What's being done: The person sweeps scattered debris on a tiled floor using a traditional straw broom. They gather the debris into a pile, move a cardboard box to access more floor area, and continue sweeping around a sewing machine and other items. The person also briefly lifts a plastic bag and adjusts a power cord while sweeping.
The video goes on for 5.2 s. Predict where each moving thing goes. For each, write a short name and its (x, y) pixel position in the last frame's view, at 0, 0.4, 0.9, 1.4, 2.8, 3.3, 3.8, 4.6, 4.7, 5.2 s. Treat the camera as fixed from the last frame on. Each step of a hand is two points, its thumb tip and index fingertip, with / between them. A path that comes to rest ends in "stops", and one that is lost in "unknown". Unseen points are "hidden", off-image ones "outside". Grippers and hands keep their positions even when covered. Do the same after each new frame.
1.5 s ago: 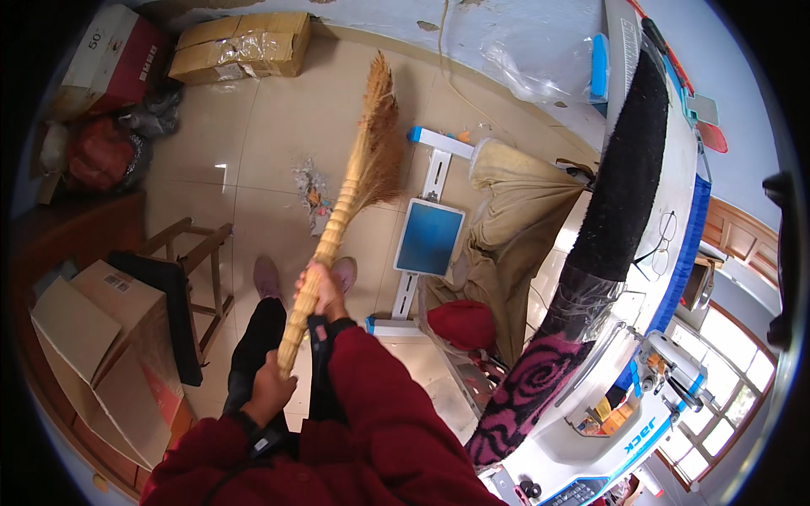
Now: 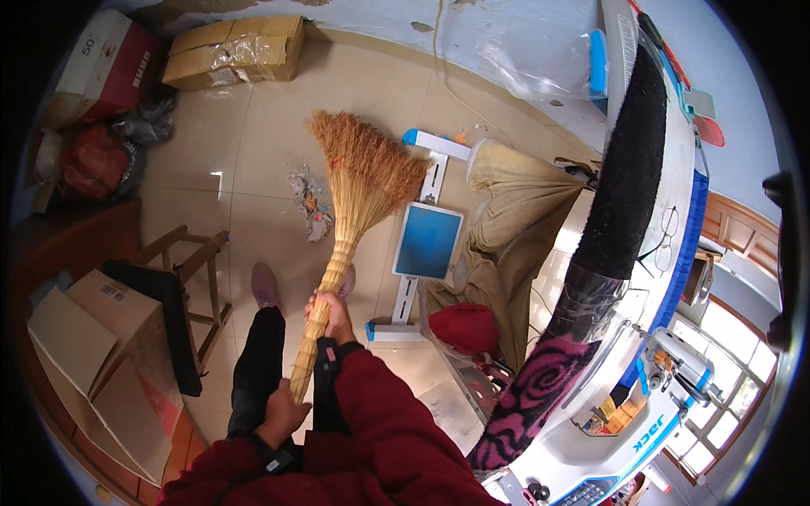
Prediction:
straw broom: (348, 228) (341, 230) (308, 243) (293, 260) (445, 138) (315, 149) (452, 179) (418, 122) (397, 116) (369, 124)
left hand: (308, 405)/(290, 388) (293, 416)/(275, 400) (259, 438)/(239, 415) (230, 440)/(211, 415) (398, 292)/(386, 271) (281, 393)/(261, 352) (323, 374)/(316, 328) (291, 175)/(317, 139) (229, 196)/(262, 149) (211, 330)/(210, 276)
right hand: (320, 292)/(315, 291) (306, 306)/(302, 302) (267, 321)/(267, 321) (246, 329)/(244, 332) (411, 212)/(408, 213) (264, 295)/(272, 279) (351, 284)/(357, 279) (366, 122)/(351, 130) (317, 131)/(303, 139) (250, 219)/(247, 230)

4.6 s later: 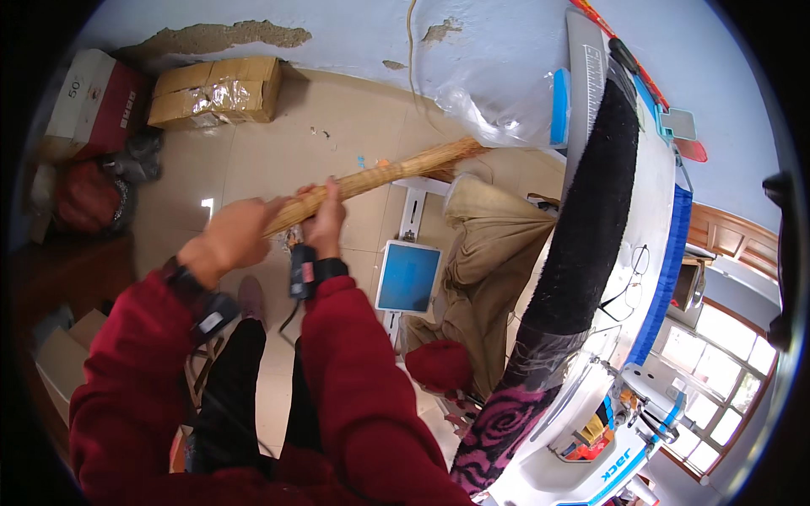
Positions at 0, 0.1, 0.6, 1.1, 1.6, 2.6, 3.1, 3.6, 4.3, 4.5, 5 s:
straw broom: (377, 177) (355, 176) (330, 186) (369, 217) (364, 192) (392, 202) (340, 199) (308, 223) (310, 278) (317, 216) (287, 291)
left hand: (263, 239)/(283, 203) (211, 262)/(235, 219) (204, 371)/(200, 327) (230, 425)/(219, 381) (222, 319)/(235, 269) (255, 353)/(255, 310) (180, 407)/(174, 356) (249, 420)/(244, 384) (277, 441)/(283, 429) (280, 360)/(284, 357) (254, 439)/(259, 432)
right hand: (332, 177)/(319, 185) (285, 192)/(274, 199) (231, 277)/(230, 284) (248, 340)/(248, 340) (277, 233)/(265, 241) (295, 269)/(291, 270) (210, 304)/(210, 305) (240, 324)/(250, 321) (264, 373)/(297, 334) (268, 309)/(303, 271) (244, 393)/(275, 356)

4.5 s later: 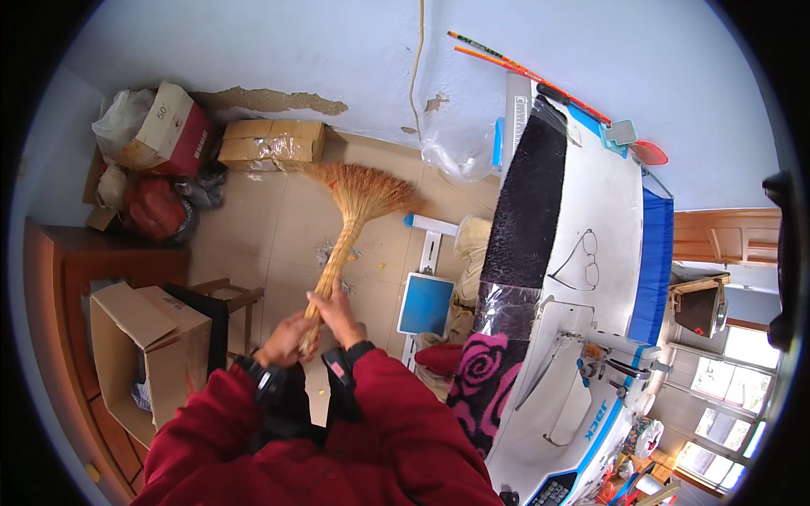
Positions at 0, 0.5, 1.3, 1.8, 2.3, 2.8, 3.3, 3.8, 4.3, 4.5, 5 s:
straw broom: (352, 228) (328, 272) (334, 268) (396, 237) (403, 227) (340, 249) (422, 229) (370, 219) (344, 251) (321, 287) (330, 276)
left hand: (314, 321)/(318, 322) (280, 378)/(285, 377) (291, 362)/(298, 365) (352, 345)/(361, 343) (376, 296)/(376, 300) (303, 373)/(302, 365) (383, 316)/(383, 317) (336, 352)/(336, 343) (321, 341)/(321, 342) (281, 386)/(280, 386) (277, 391)/(280, 385)
right hand: (310, 292)/(338, 272) (279, 351)/(309, 329) (295, 340)/(307, 327) (357, 319)/(371, 303) (370, 281)/(370, 275) (298, 341)/(309, 323) (381, 287)/(381, 277) (328, 310)/(327, 296) (312, 307)/(313, 300) (277, 348)/(287, 340) (279, 354)/(303, 329)

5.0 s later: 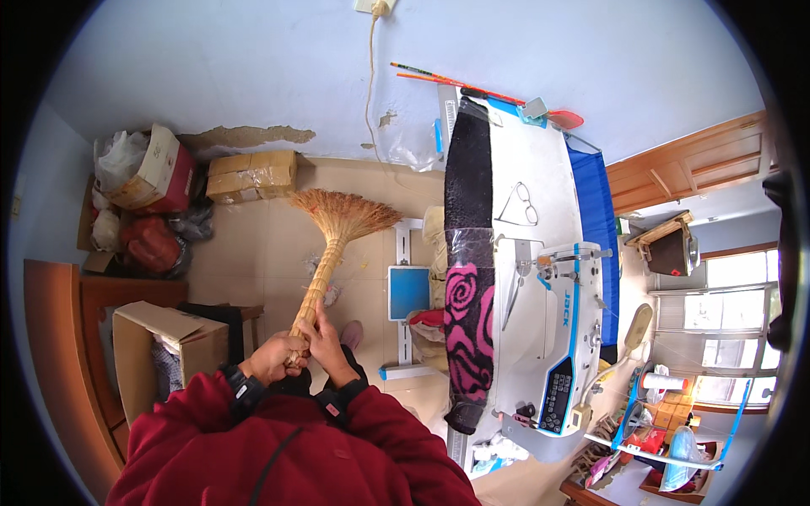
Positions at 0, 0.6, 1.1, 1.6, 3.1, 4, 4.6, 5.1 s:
straw broom: (335, 247) (378, 209) (305, 268) (276, 252) (293, 324) (322, 353) (335, 408) (313, 384)
left hand: (307, 346)/(308, 342) (374, 244)/(373, 248) (288, 310)/(292, 314) (265, 312)/(265, 316) (289, 402)/(283, 381) (306, 424)/(299, 396) (288, 464)/(289, 439) (289, 454)/(282, 430)
right hand: (302, 321)/(318, 299) (390, 367)/(391, 360) (431, 368)/(424, 366) (408, 415)/(405, 413) (403, 464)/(400, 461) (393, 474)/(392, 469) (403, 492)/(400, 488) (406, 484)/(403, 479)

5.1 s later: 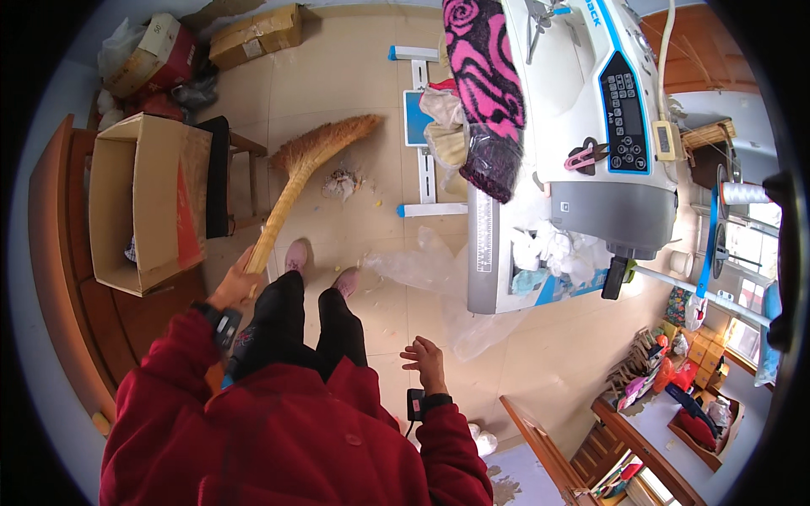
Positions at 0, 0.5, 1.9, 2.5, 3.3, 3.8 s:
straw broom: (297, 181) (293, 224) (310, 210) (294, 227) (323, 296) (310, 219)
left hand: (259, 281)/(257, 250) (237, 322)/(241, 289) (253, 298)/(259, 267) (220, 311)/(226, 279) (228, 385)/(234, 350) (254, 332)/(251, 301)
right hand: (417, 342)/(416, 338) (389, 342)/(389, 337) (358, 363)/(360, 358) (358, 363)/(359, 359) (289, 323)/(293, 324) (270, 274)/(295, 256)

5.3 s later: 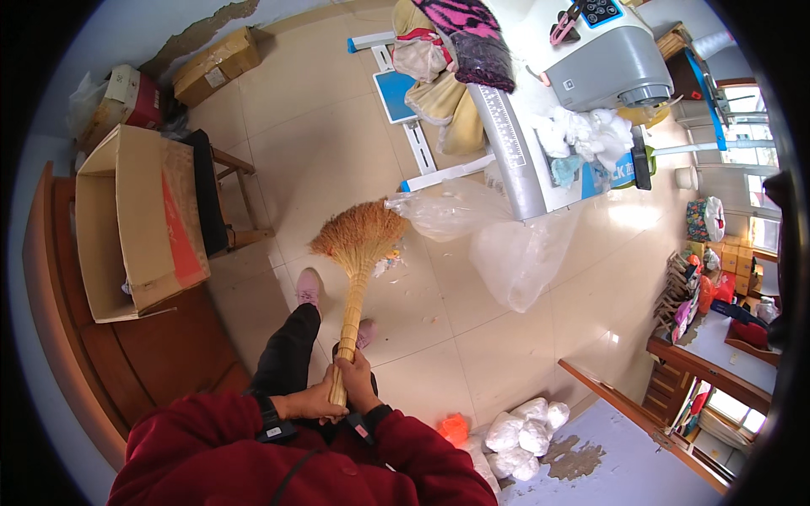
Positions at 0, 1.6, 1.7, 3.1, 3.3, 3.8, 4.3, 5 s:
straw broom: (357, 283) (436, 267) (435, 266) (454, 281) (420, 274) (446, 260) (461, 218) (444, 314)
left hand: (345, 411)/(336, 365) (295, 370)/(287, 350) (294, 370)/(287, 350) (296, 370)/(289, 350) (296, 370)/(289, 351) (295, 369)/(288, 351) (293, 371)/(286, 351) (295, 363)/(291, 345)
right hand: (338, 358)/(339, 353) (391, 317)/(398, 313) (392, 310)/(400, 306) (405, 316)/(409, 314) (363, 330)/(370, 327) (403, 285)/(409, 283) (424, 250)/(429, 247) (387, 376)/(392, 371)

